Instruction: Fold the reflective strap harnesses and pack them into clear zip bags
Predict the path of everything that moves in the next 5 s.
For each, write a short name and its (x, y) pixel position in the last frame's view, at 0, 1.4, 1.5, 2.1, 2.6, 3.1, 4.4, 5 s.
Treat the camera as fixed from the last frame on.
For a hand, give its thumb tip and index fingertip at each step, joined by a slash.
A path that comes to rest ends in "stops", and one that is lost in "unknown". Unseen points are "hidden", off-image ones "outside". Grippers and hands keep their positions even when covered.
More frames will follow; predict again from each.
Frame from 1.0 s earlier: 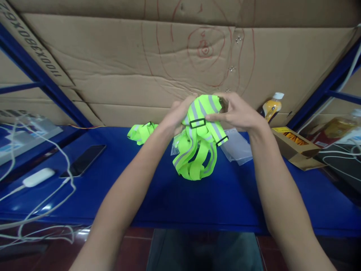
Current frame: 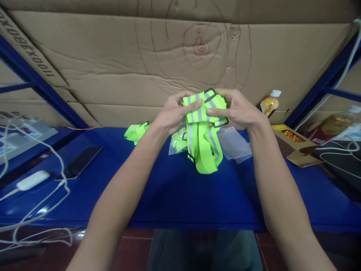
neon green reflective strap harness: (202, 126) (199, 114) (200, 116) (199, 115) (199, 116) (201, 117) (202, 139) (199, 143)
left hand: (210, 102)/(200, 101) (205, 125)/(202, 108) (205, 128)/(204, 110) (206, 121)/(196, 107) (205, 122)/(203, 104) (212, 110)/(210, 111) (206, 134)/(200, 133) (195, 130)/(194, 133)

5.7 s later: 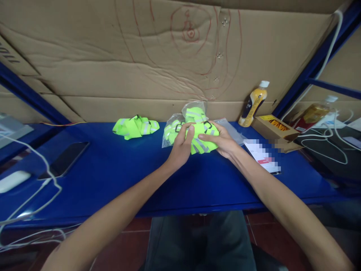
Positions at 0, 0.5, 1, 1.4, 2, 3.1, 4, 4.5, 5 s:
neon green reflective strap harness: (202, 137) (258, 108) (255, 110) (246, 112) (219, 134) (209, 138) (203, 144) stops
clear plastic zip bag: (231, 131) (225, 133) (230, 137) (188, 168) (183, 162) (168, 143) (166, 151) (169, 148) (167, 146)
left hand: (193, 125)/(197, 127) (241, 146)/(231, 142) (233, 138)/(228, 139) (177, 178)/(183, 166) (208, 165)/(194, 151) (198, 155)/(200, 122) (199, 160)/(202, 124) (203, 160)/(204, 123) (192, 154)/(194, 134)
right hand: (198, 142)/(202, 127) (265, 101)/(260, 101) (260, 103)/(261, 103) (252, 107)/(253, 105) (216, 135)/(219, 125) (203, 142)/(209, 130) (196, 151)/(198, 137) (196, 145)/(203, 134) (191, 146)/(200, 136)

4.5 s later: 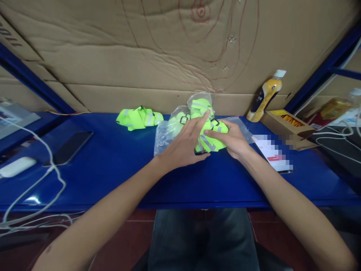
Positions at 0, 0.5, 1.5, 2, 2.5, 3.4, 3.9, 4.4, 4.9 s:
neon green reflective strap harness: (210, 135) (208, 137) (205, 140) (207, 138) (201, 141) (193, 136) (197, 137) (186, 140) (194, 137)
clear plastic zip bag: (174, 138) (172, 137) (173, 143) (179, 134) (177, 137) (170, 133) (174, 134) (177, 139) (187, 135)
left hand: (209, 153)/(212, 113) (197, 147)/(200, 126) (201, 153)/(201, 127) (207, 156)/(208, 118) (204, 148)/(205, 128) (199, 141)/(196, 125) (206, 153)/(202, 115) (201, 143)/(199, 125) (205, 142)/(203, 118)
right hand: (203, 136)/(210, 125) (197, 137)/(207, 128) (195, 133)/(204, 130) (206, 123)/(209, 129) (207, 130)/(205, 135) (192, 141)/(199, 140) (193, 142)/(208, 142) (190, 146)/(196, 143) (198, 136)/(197, 140)

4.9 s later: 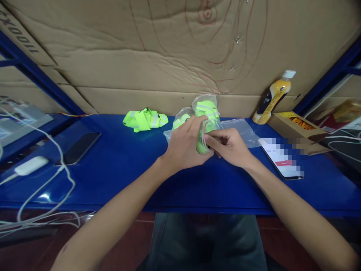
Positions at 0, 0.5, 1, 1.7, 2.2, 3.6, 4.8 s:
neon green reflective strap harness: (199, 140) (187, 152) (198, 148) (200, 152) (197, 154) (179, 115) (171, 121)
clear plastic zip bag: (191, 138) (187, 151) (198, 145) (200, 148) (197, 150) (176, 113) (170, 121)
left hand: (209, 145)/(207, 121) (181, 111)/(192, 119) (201, 122)/(204, 127) (197, 114)/(202, 125) (203, 122)/(202, 124) (180, 101)/(172, 105) (156, 115)/(158, 105)
right hand: (202, 139)/(201, 143) (190, 148)/(187, 145) (209, 128)/(207, 126) (216, 121)/(216, 127) (209, 127)/(210, 125) (225, 120)/(220, 125) (227, 130)/(231, 126)

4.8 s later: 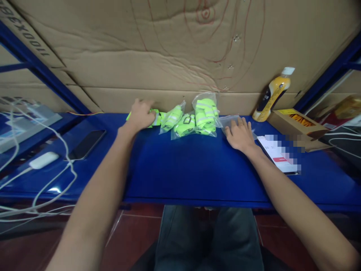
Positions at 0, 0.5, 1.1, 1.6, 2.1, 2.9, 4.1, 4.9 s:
neon green reflective strap harness: (146, 118) (141, 99) (209, 111) (208, 120) (193, 116) (194, 125) hidden (188, 67)
left hand: (158, 114)/(160, 104) (142, 100)/(141, 110) (200, 119)/(193, 107) (202, 130)/(196, 114) (188, 115)/(188, 118) (203, 132)/(203, 127) (198, 28)/(199, 63) (210, 83)/(205, 79)
right hand: (227, 128)/(231, 124) (230, 121)/(234, 112) (200, 116)/(204, 116) (226, 94)/(219, 111) (211, 109)/(209, 110) (215, 114)/(215, 114) (199, 58)/(216, 49) (200, 93)/(205, 81)

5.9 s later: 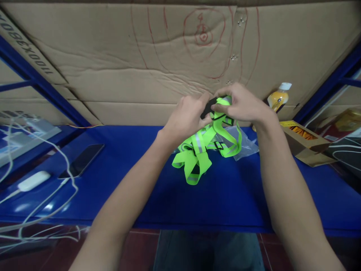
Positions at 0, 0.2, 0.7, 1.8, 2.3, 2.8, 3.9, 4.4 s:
neon green reflective strap harness: (206, 141) (206, 141) (204, 138) (189, 129) (194, 130) (187, 146) (196, 145) (199, 149)
left hand: (211, 118)/(211, 112) (210, 117)/(212, 110) (203, 107)/(206, 102) (79, 64)/(89, 81) (21, 105)/(63, 100) (152, 50)/(153, 61) (196, 98)/(196, 84) (204, 114)/(207, 77)
right hand: (208, 112)/(212, 110) (210, 110)/(214, 109) (223, 104)/(227, 102) unknown

